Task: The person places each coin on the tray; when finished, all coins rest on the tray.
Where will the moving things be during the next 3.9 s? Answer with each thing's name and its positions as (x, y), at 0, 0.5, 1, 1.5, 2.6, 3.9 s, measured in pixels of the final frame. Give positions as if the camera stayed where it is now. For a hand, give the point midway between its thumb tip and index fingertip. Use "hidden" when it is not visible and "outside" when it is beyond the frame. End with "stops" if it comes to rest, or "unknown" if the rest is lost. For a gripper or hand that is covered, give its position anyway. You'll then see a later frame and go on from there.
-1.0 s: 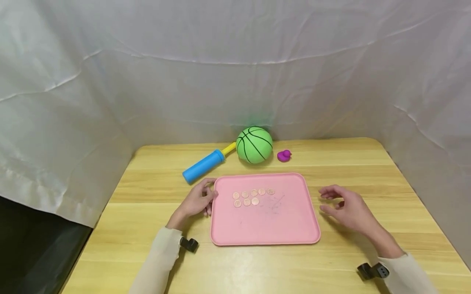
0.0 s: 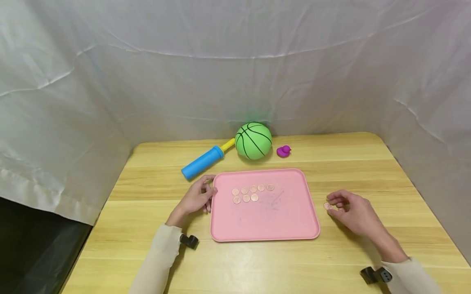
copper coin: (327, 206) (327, 206) (326, 206) (327, 205) (317, 197) (279, 190)
right hand: (327, 205) (326, 204) (325, 207) (326, 205) (318, 193) (283, 188)

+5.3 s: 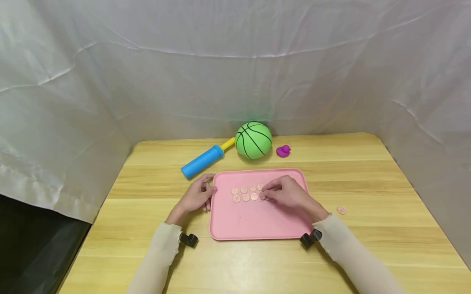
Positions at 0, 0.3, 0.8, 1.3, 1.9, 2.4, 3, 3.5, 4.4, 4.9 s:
copper coin: (341, 210) (341, 210) hidden hidden hidden hidden hidden hidden hidden (303, 188)
right hand: (266, 192) (273, 187) (290, 188) (305, 193) (332, 193) (337, 205) (339, 213) (342, 215) (331, 183) (304, 185)

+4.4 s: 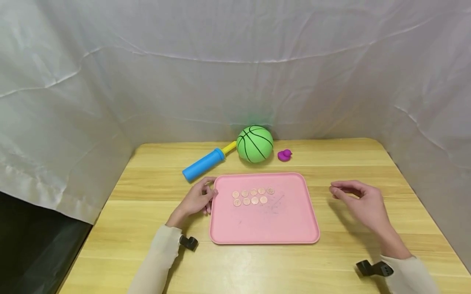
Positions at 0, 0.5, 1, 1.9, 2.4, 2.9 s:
copper coin: hidden (304, 192) (286, 193) (273, 198) stops
right hand: (332, 188) (305, 189) (288, 192) (275, 196) (275, 193) unknown

